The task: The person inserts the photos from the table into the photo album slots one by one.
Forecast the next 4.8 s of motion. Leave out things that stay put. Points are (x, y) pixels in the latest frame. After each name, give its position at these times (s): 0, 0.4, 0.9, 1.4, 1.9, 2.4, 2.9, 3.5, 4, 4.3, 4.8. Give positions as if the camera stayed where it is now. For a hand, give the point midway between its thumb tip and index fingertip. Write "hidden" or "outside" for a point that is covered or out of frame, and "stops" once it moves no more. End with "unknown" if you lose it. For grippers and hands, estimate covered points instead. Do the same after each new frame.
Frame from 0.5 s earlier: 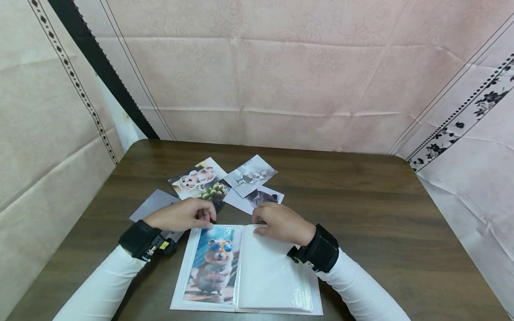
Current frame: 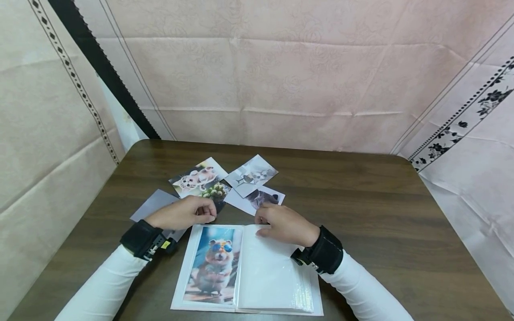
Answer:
left hand: (212, 218) (219, 206) (228, 188) (233, 179) (237, 173) (239, 176) (241, 175) (243, 163) (238, 169) (237, 173) (237, 183)
right hand: (255, 231) (259, 228) (262, 229) (267, 227) (270, 228) (271, 230) (269, 232) (271, 228) stops

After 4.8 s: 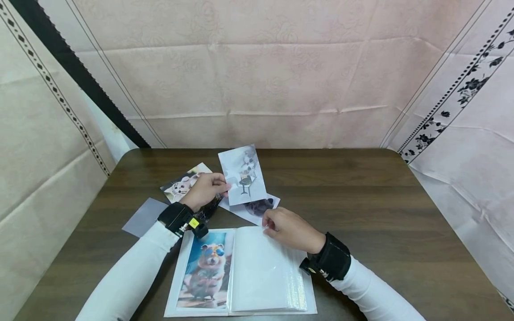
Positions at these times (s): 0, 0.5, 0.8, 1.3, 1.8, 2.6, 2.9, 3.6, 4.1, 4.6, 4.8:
light grey photo of a pet on a chair: (243, 175) (239, 180) (242, 183) (243, 186) (245, 188) (246, 187) (247, 188) (247, 192) (245, 195) stops
left hand: (227, 186) (226, 194) (229, 197) (231, 201) (234, 204) (235, 204) (236, 206) (236, 210) (232, 212) stops
right hand: (263, 230) (263, 230) (263, 230) (264, 226) (264, 223) (264, 223) (263, 223) (264, 223) (267, 221) stops

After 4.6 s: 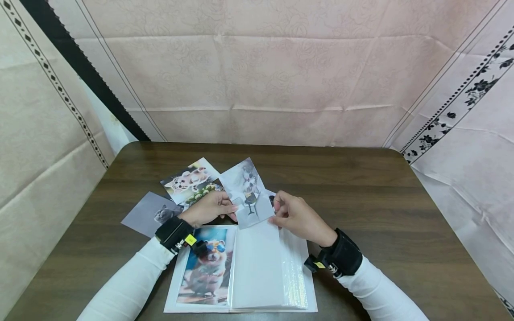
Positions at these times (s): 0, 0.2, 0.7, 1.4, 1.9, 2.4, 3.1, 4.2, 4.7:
light grey photo of a pet on a chair: (247, 193) (247, 195) (249, 198) (251, 200) (252, 201) (252, 201) (252, 203) (252, 208) (253, 211)
left hand: (232, 209) (232, 210) (233, 211) (233, 210) (236, 184) (237, 183) (238, 183) (239, 188) (239, 189)
right hand: (271, 218) (271, 217) (270, 217) (270, 217) (269, 217) (268, 216) (268, 216) (266, 203) (266, 204)

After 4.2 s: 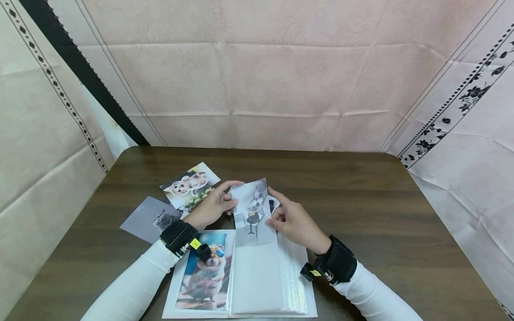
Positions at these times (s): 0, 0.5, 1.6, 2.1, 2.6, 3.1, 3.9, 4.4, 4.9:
light grey photo of a pet on a chair: (251, 212) (252, 215) (253, 217) (252, 217) (252, 218) (252, 218) (252, 220) (252, 222) (252, 225)

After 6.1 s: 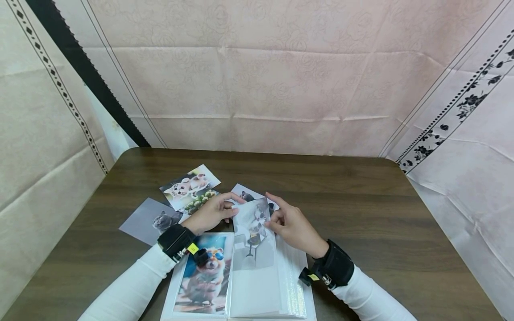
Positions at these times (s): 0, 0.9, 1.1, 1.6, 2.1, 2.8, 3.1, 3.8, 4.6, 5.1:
light grey photo of a pet on a chair: (252, 235) (253, 240) (253, 242) (253, 244) (253, 247) (253, 251) (253, 252) (253, 258) (253, 263) (255, 266)
left hand: (240, 206) (240, 209) (240, 210) (241, 212) (241, 214) (242, 217) (242, 219) (242, 223) (242, 227) (243, 228)
right hand: (264, 210) (264, 213) (264, 214) (264, 215) (264, 217) (264, 219) (264, 220) (264, 222) stops

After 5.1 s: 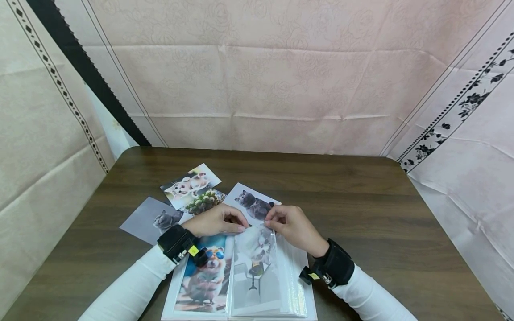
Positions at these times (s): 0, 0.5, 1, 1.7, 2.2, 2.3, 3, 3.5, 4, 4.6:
light grey photo of a pet on a chair: (256, 266) (257, 270) (257, 269) (254, 268) (251, 265) (245, 264) hidden hidden hidden hidden
left hand: (243, 228) (244, 230) (246, 231) (247, 229) (246, 221) (242, 221) (225, 221) (220, 221) (213, 222) (210, 229)
right hand: (264, 224) (263, 225) (262, 223) (262, 215) (263, 214) (263, 215) (262, 217) stops

